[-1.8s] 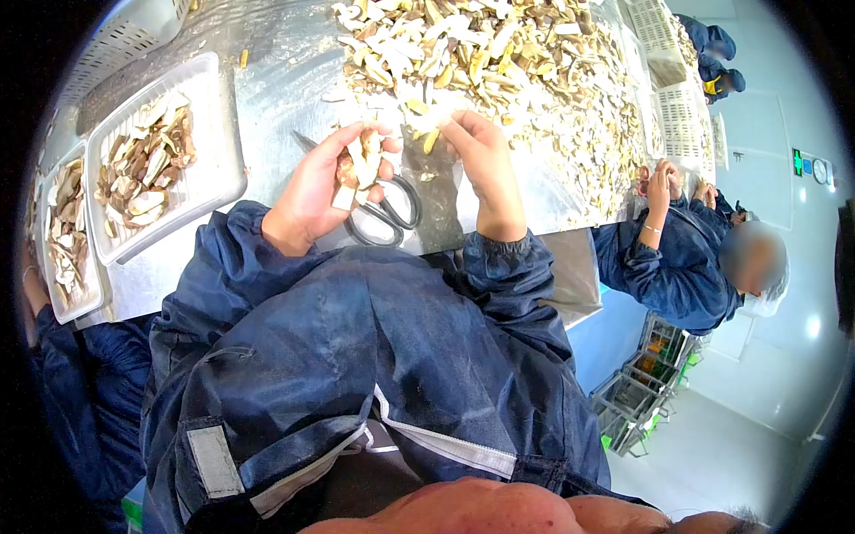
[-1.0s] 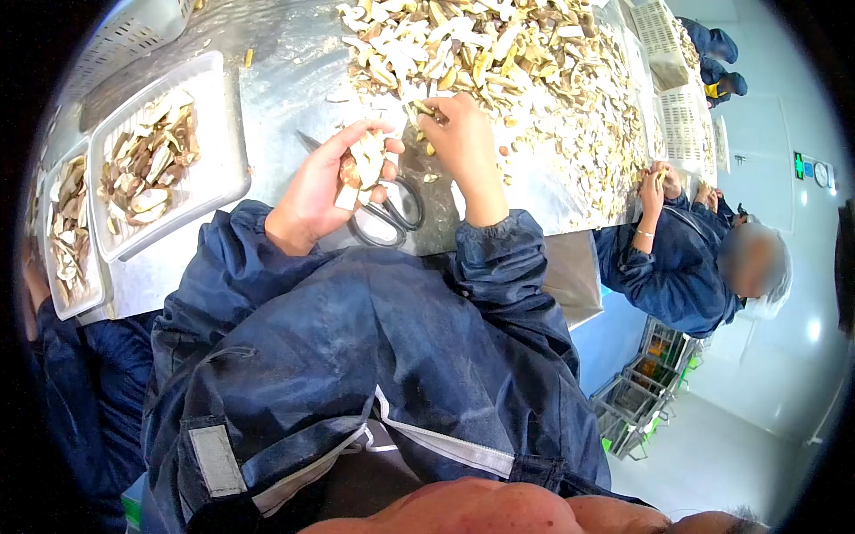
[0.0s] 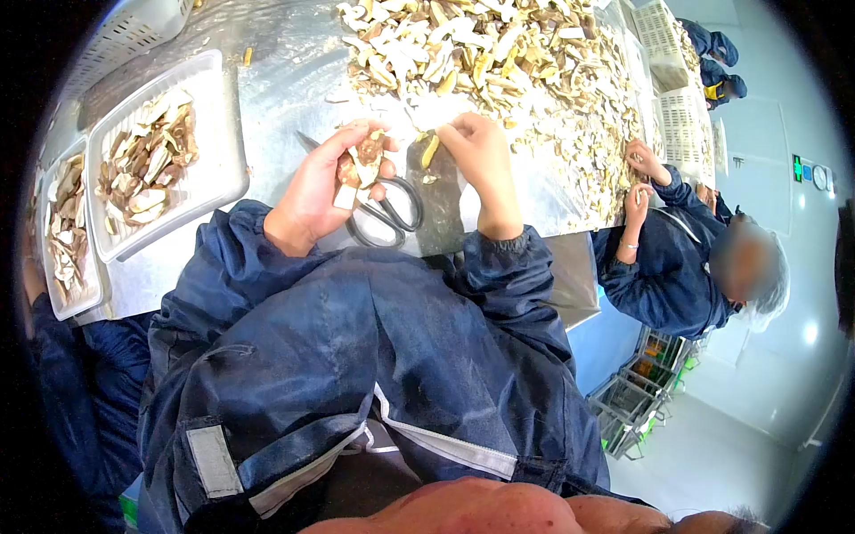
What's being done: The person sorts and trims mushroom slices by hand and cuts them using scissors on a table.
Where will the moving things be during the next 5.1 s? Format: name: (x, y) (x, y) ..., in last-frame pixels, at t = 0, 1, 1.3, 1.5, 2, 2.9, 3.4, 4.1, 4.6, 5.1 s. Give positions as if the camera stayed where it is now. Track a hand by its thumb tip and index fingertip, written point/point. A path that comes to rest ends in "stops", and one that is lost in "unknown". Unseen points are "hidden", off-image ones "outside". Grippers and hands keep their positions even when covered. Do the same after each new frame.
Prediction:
handful of brown and cream mushroom slices: (362, 167) (356, 157) (356, 157) (356, 157) (355, 156) (345, 173) (354, 188) (364, 195) (157, 131) hidden
left hand: (357, 125)/(388, 125) (333, 109)/(383, 114) (333, 112)/(381, 116) (333, 112)/(378, 112) (332, 112)/(378, 112) (333, 115)/(373, 112) (375, 138)/(396, 140) (388, 158)/(395, 160) (179, 100)/(181, 95) (207, 87)/(196, 57)
right hand: (442, 130)/(446, 134) (424, 111)/(427, 117) (427, 92)/(436, 93) (425, 104)/(436, 103) (431, 124)/(438, 121) (347, 160)/(348, 147) (404, 136)/(403, 139) (418, 138)/(422, 142) (381, 128)/(393, 105) (380, 87)/(395, 78)

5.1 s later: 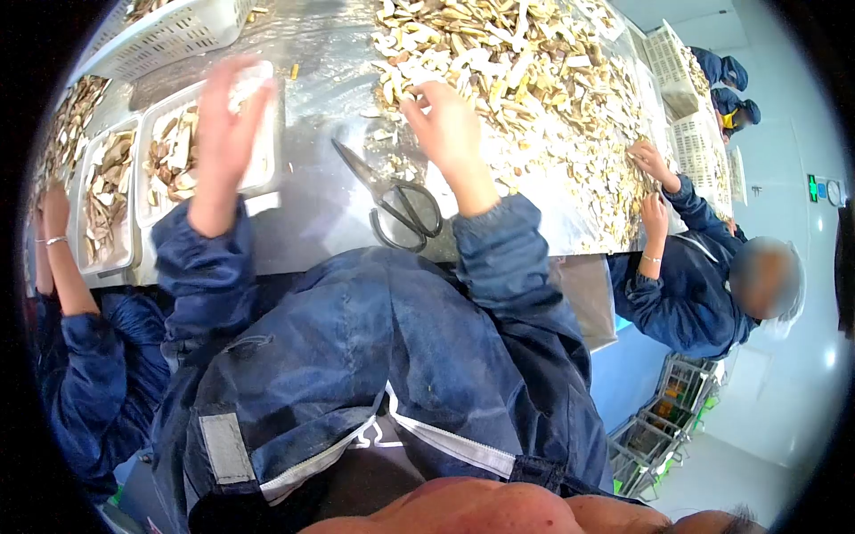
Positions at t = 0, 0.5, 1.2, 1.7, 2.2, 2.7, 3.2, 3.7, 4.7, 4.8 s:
small bunch of pale mushroom slices: hidden hidden (369, 151) (349, 147) (353, 139) (360, 140) (344, 131) (365, 145) (369, 157) (369, 161)
yellowish mushroom slice: hidden hidden hidden hidden hidden hidden hidden (384, 116) (393, 130) (391, 133)
left hand: (265, 84)/(257, 58) (353, 101)/(369, 100) (367, 117)/(390, 120) (350, 113)/(367, 114) (335, 107)/(363, 111) (341, 107)/(375, 112) (326, 103)/(353, 106) (365, 117)/(381, 113) (381, 126)/(396, 131) (383, 129)/(397, 135)
right hand: (406, 103)/(419, 97) (395, 119)/(404, 118) (416, 120)/(424, 116) (429, 118)/(430, 129) (414, 119)/(417, 117) (421, 129)/(427, 124) (379, 92)/(387, 82) (395, 122)/(397, 110) (407, 119)/(408, 116) (395, 123)/(396, 122)

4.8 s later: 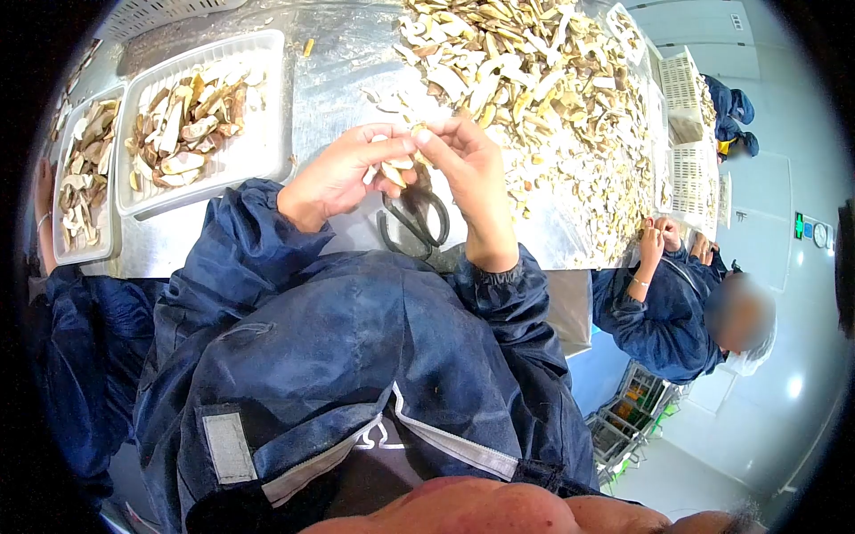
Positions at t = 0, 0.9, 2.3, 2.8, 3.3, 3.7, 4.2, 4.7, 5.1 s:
black-handled scissors: (403, 208) (403, 208) (392, 202) (483, 236) (453, 205) (454, 220) (389, 211) stops
small bunch of pale mushroom slices: (390, 168) (386, 146) (367, 139) (372, 149) (390, 175) (385, 188) (306, 118) hidden hidden
left hand: (412, 137)/(423, 143) (396, 119)/(408, 119) (376, 101)/(371, 106) (395, 117)/(393, 119) (422, 164)/(421, 166) (424, 184)/(417, 186) (322, 130)/(334, 98) (164, 75)/(148, 59) (402, 125)/(408, 114)
right hand: (427, 133)/(425, 130) (486, 164)/(488, 163) (407, 237)/(405, 197) (453, 221)/(471, 190) (433, 224)/(446, 200) (442, 237)/(458, 219) (399, 236)/(413, 204) (413, 169)/(418, 163) (460, 170)/(467, 157)

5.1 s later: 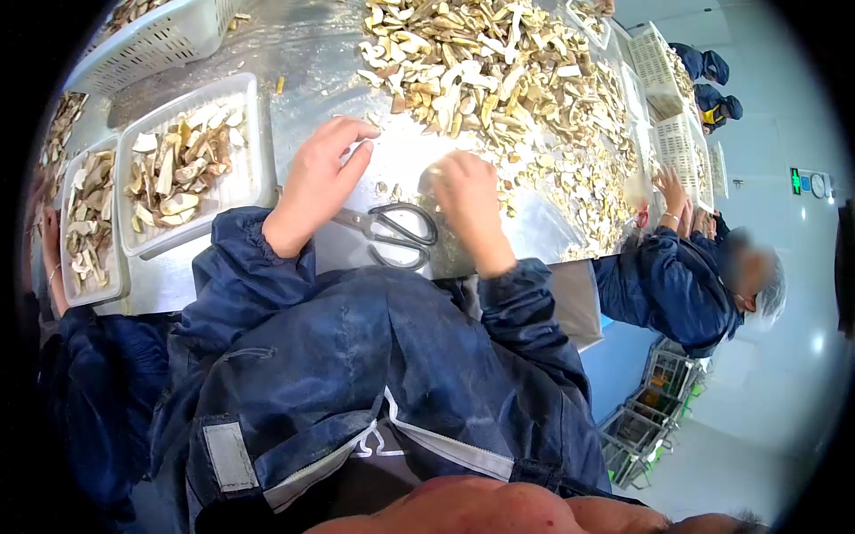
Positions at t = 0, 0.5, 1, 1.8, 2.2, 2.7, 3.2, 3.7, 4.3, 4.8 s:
handful of white mushroom slices: hidden hidden hidden (372, 190) (362, 175) (357, 171) (352, 172) (356, 177) (342, 165) (340, 167)
left hand: (368, 145)/(373, 133) (362, 145)/(369, 138) (376, 143)/(398, 142) (392, 163)/(406, 163) (363, 146)/(377, 154) (358, 138)/(382, 143) (355, 137)/(372, 137) (369, 148)/(381, 146) (351, 135)/(355, 135) (351, 138)/(353, 135)
right hand: (436, 179)/(440, 166) (435, 131)/(446, 132) (411, 166)/(417, 161) (406, 169)/(397, 179) (436, 146)/(446, 153) (414, 124)/(418, 115) (411, 129)/(410, 139) (386, 150)/(384, 160) (416, 157)/(419, 158) (404, 164)/(408, 158)

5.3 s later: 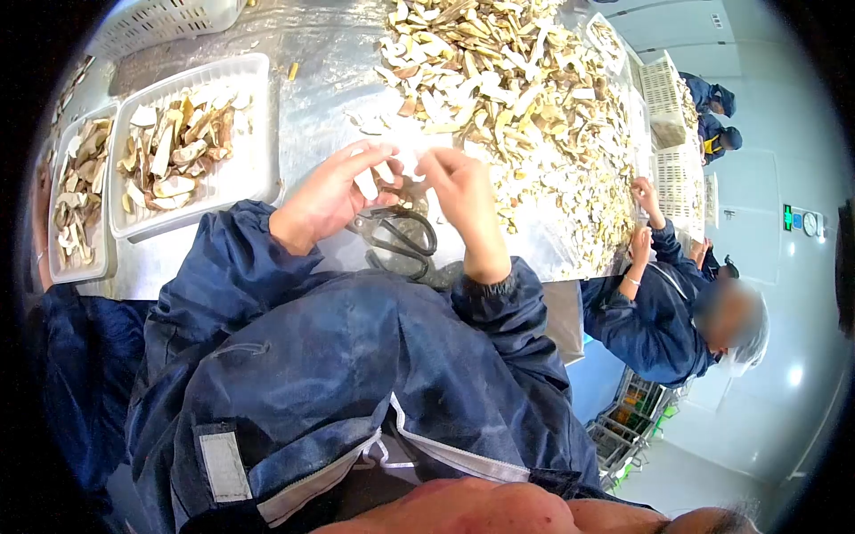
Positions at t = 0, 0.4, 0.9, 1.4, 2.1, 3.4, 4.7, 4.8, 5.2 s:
handful of white mushroom slices: (373, 179) (358, 174) (359, 174) (351, 167) (369, 189) (352, 166) (349, 156) (347, 158) (346, 151)
long yellow mushroom slice: hidden hidden (430, 139) (418, 175) hidden hidden hidden hidden hidden
left hand: (386, 149)/(398, 150) (374, 150)/(380, 145) (375, 150)/(382, 143) (366, 134)/(373, 136) (395, 162)/(397, 166) (356, 135)/(370, 135) (342, 122)/(366, 124) (346, 127)/(363, 125) (338, 115)/(362, 118)
right hand: (420, 160)/(417, 157) (450, 134)/(449, 125) (434, 153)/(420, 149) (434, 113)/(446, 113) (398, 184)/(399, 190) (404, 108)/(422, 114) (389, 85)/(396, 82) (386, 79)/(394, 76) (370, 110)/(369, 112)

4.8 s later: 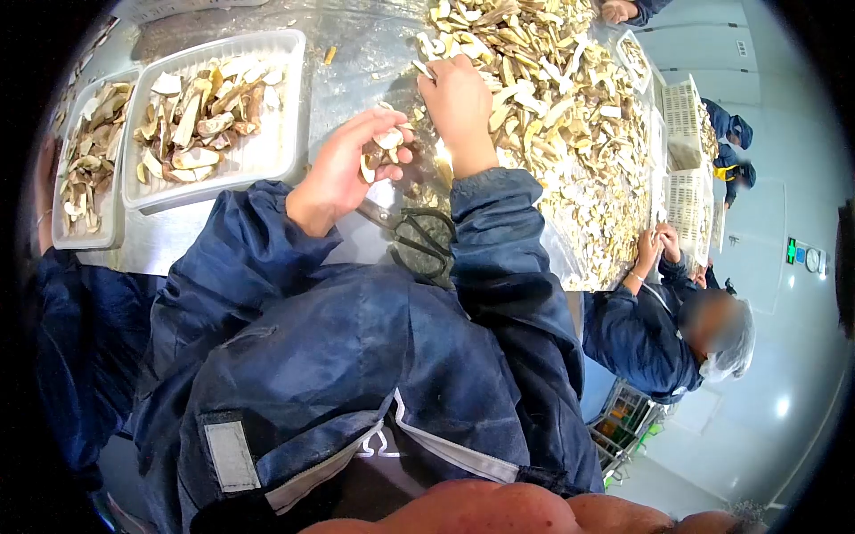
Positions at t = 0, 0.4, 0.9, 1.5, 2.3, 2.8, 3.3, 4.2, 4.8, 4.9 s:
yellow-edged mushroom slice: hidden hidden hidden hidden hidden hidden hidden (407, 88) (399, 106) (398, 106)
left hand: (384, 118)/(401, 119) (378, 106)/(401, 112) (376, 110)/(396, 113) (363, 102)/(390, 108) (382, 109)/(395, 110) (386, 111)/(401, 116) (378, 103)/(402, 115) (375, 102)/(390, 101) (389, 106)/(397, 109) (387, 106)/(395, 108)
right hand: (426, 74)/(433, 72) (413, 105)/(411, 107) (433, 73)/(444, 73) (431, 57)/(438, 58) (410, 106)/(404, 106) (438, 88)/(450, 85) (435, 111)/(433, 104) (420, 93)/(419, 110) (404, 115)/(402, 124) (407, 112)/(404, 119)

